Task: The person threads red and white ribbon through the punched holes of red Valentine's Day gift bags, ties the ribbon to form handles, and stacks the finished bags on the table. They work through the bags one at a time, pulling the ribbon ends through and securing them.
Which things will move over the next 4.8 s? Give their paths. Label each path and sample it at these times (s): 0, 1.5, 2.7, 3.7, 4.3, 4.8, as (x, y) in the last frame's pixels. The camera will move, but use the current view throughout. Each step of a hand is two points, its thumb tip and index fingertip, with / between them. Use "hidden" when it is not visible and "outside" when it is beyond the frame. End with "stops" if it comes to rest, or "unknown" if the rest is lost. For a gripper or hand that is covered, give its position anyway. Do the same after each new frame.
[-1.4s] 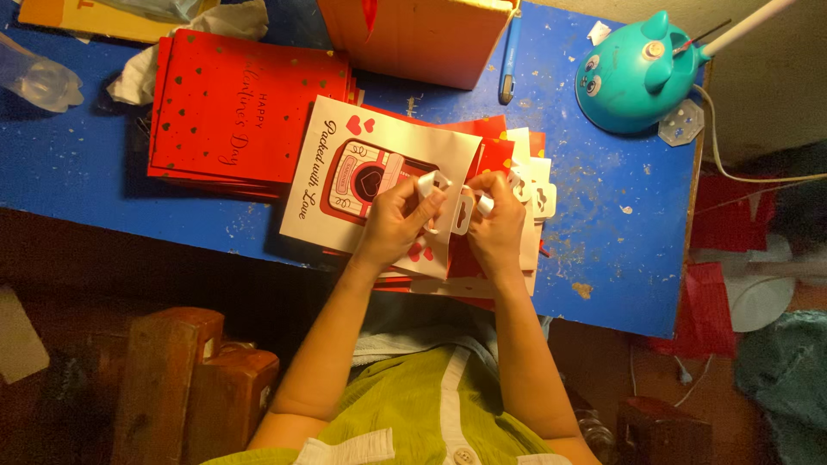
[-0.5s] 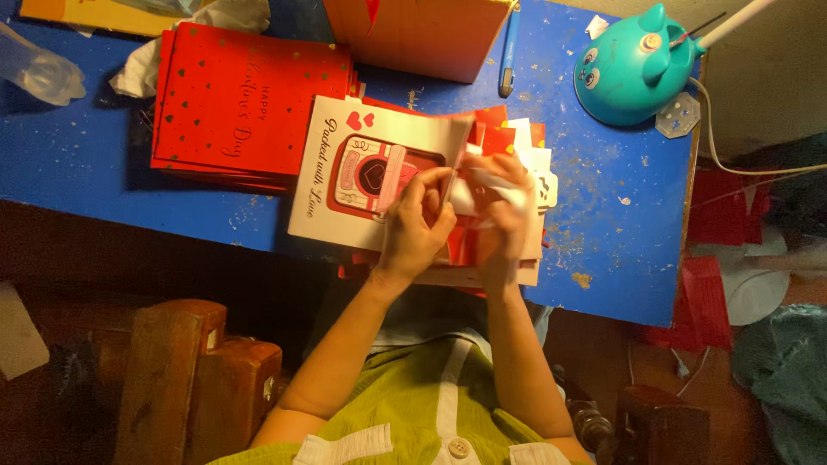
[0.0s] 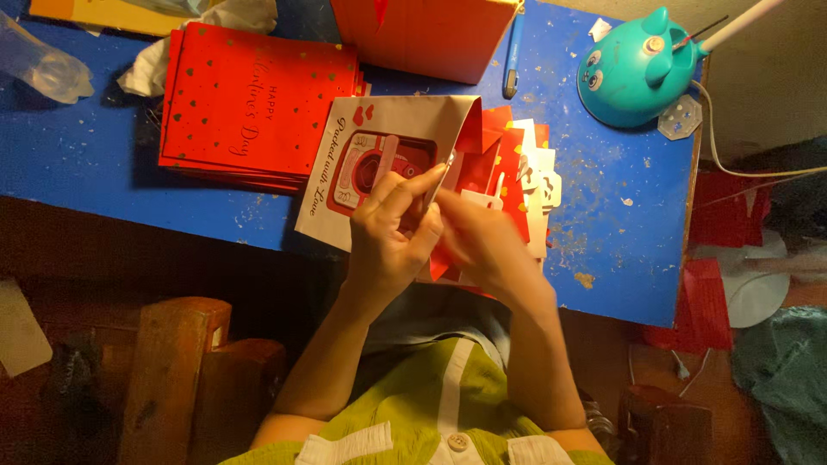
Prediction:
white and red Packed with Love gift bag: (385, 174) (408, 192) stops
cardboard box: (424, 36) (428, 28) (463, 29) (433, 15) (459, 35) (459, 35)
bunch of red and white ribbons: hidden (431, 8) (431, 8) (490, 19) (591, 85) (587, 159)
left hand: (434, 208)/(440, 165) (486, 217)/(480, 187) (472, 122)/(474, 71) (496, 76)/(498, 22) (574, 73)/(594, 64) (572, 128)/(564, 119)
right hand: (446, 229)/(439, 215) (488, 48)/(497, 19) (503, 98)/(510, 77) (565, 20)/(563, 2) (611, 122)/(633, 114) (601, 211)/(608, 199)

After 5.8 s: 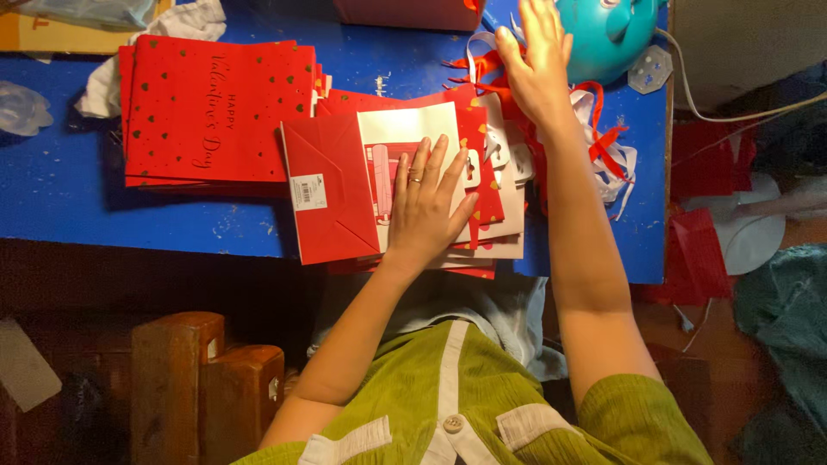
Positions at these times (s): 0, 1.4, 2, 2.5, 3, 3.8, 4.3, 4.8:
bunch of red and white ribbons: (569, 123) (551, 122) stops
white ribbon: hidden (451, 243) (503, 223) (500, 209) (458, 203) (424, 190) stops
left hand: (475, 199)/(462, 148) (426, 164)/(422, 138) (469, 193)/(459, 175) (460, 197)/(444, 160) (433, 198)/(434, 190) (402, 175)/(400, 171) (446, 202)/(440, 172) (442, 199)/(436, 169)
right hand: (495, 24)/outside (509, 241)/(493, 235) (567, 173)/(559, 164) (505, 161)/(498, 152) (452, 204)/(457, 200) (456, 205)/(455, 193) (458, 206)/(455, 190) (457, 210)/(461, 196)

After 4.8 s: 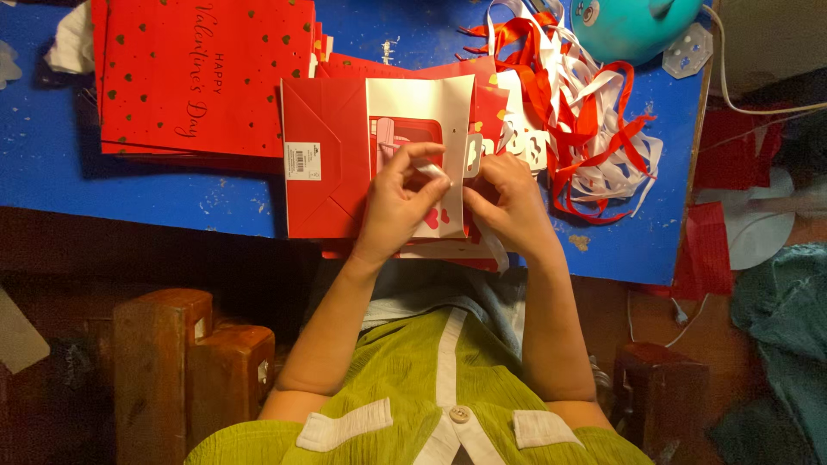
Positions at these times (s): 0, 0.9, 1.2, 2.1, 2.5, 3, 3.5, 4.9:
white and red Packed with Love gift bag: (375, 158) (377, 158) (376, 157) (384, 152) (383, 154) (378, 157) (377, 157) (371, 194)
white ribbon: (429, 169) (410, 160) (420, 167) (450, 144) (439, 156) (429, 128) (416, 198) (412, 240)
left hand: (446, 181)/(442, 148) (417, 161)/(415, 135) (445, 183)/(444, 155) (452, 160)/(435, 107) (432, 138)/(415, 103) (409, 67)/(393, 34) (428, 98)/(436, 98) (438, 168)/(429, 171)
right hand: (462, 193)/(467, 178) (466, 191)/(466, 175) (466, 190)/(464, 174) (473, 174)/(479, 152) (471, 180)/(465, 161) (475, 202)/(464, 201) (473, 182)/(485, 122) (468, 197)/(467, 169)

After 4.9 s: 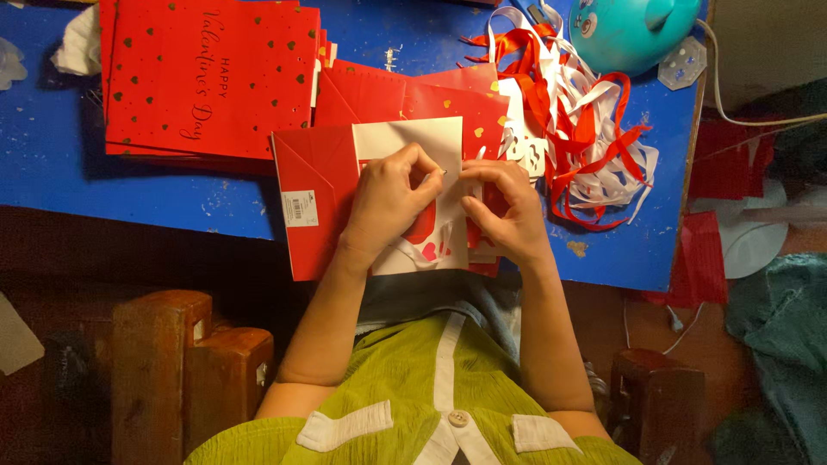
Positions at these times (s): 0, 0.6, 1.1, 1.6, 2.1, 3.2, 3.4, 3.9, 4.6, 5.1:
white ribbon: (411, 245) (396, 247) (396, 247) (410, 242) (417, 240) (416, 201) (421, 194) (430, 197) stops
left hand: (438, 174)/(429, 177) (432, 183)/(433, 186) (437, 179)/(433, 163) (455, 161)/(459, 150) (441, 192)/(450, 182) (390, 156)/(403, 138) (393, 162)/(403, 142) (415, 175)/(421, 152) (426, 180)/(432, 162) (428, 181)/(434, 161)
right hand: (468, 203)/(467, 176) (470, 181)/(460, 162) (448, 188)/(454, 173) (469, 180)/(470, 162) (486, 168)/(497, 155) (465, 187)/(469, 176) (489, 163)/(491, 162) (479, 174)/(480, 159) (460, 186)/(471, 176) (455, 188)/(471, 178)

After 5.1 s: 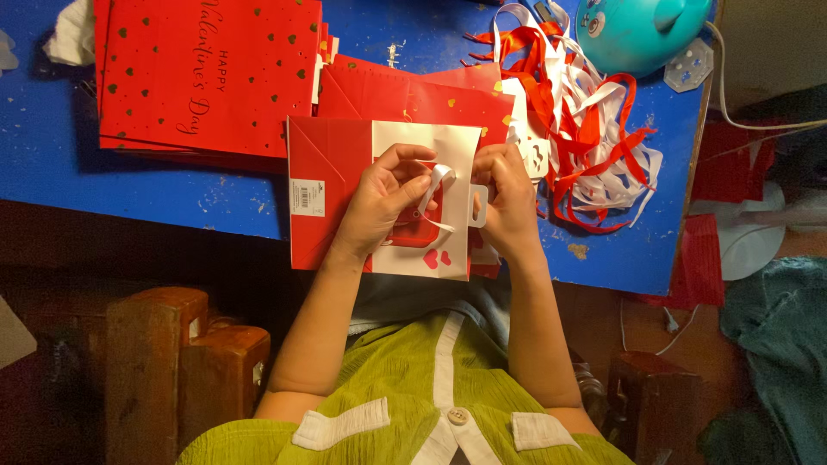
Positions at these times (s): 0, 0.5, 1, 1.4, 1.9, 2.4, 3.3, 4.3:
white and red Packed with Love gift bag: (380, 198) (380, 198) (380, 198) (381, 197) (381, 198) (377, 206) (360, 202) (415, 179)
white ribbon: (428, 200) (431, 204) (435, 205) (440, 205) (451, 204) (472, 184) (421, 183) (506, 175)
left hand: (428, 180)/(435, 159) (433, 179)/(437, 152) (432, 174)/(437, 149) (434, 175)/(438, 153) (441, 180)/(442, 156) (472, 218)/(457, 147) (411, 215)/(400, 172) (486, 179)/(471, 124)
right hand: (455, 187)/(472, 177) (457, 189)/(472, 162) (466, 184)/(470, 159) (471, 186)/(473, 171) (485, 165)/(486, 162) (580, 173)/(574, 159) (436, 209)/(425, 211) (535, 195)/(534, 166)

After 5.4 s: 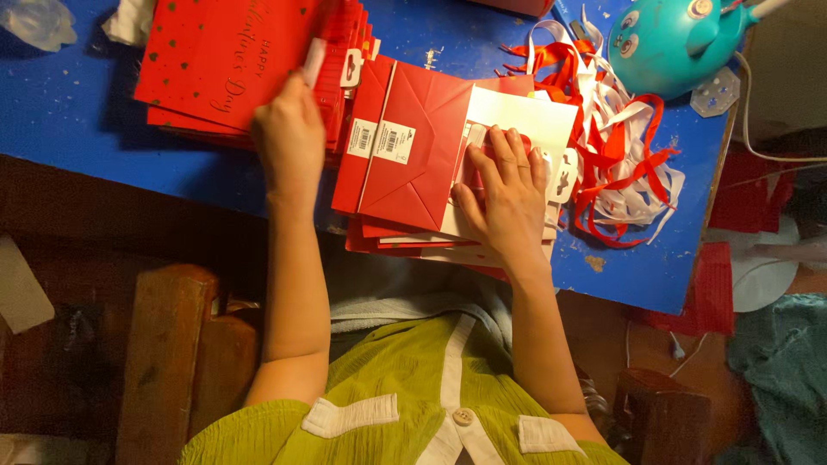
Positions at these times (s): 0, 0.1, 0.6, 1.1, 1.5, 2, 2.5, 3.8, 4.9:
white and red Packed with Love gift bag: (461, 155) (466, 156) (526, 170) (526, 170) (526, 170) (526, 170) (526, 170) (526, 170) hidden
red Happy Valentine's Day gift bag: (235, 62) (235, 55) (396, 116) (391, 98) (389, 126) (369, 103) (443, 143) (451, 146) (432, 136)
white ribbon: hidden hidden hidden hidden hidden hidden hidden (546, 186) (496, 188)
left hand: (305, 89)/(305, 80) (287, 73)/(284, 52) (452, 158)/(460, 116) (392, 161)/(391, 136) (419, 174)/(382, 97) (364, 163)/(400, 110) (443, 216)/(470, 150) (495, 204)/(484, 185) (452, 159)/(452, 151)
right hand: (459, 186)/(475, 147) (457, 185)/(473, 147) (514, 178)/(508, 145) (479, 179)/(477, 146) (462, 187)/(460, 165) (463, 189)/(460, 150) (549, 160)/(532, 122) (513, 187)/(520, 179) (484, 194)/(495, 186)

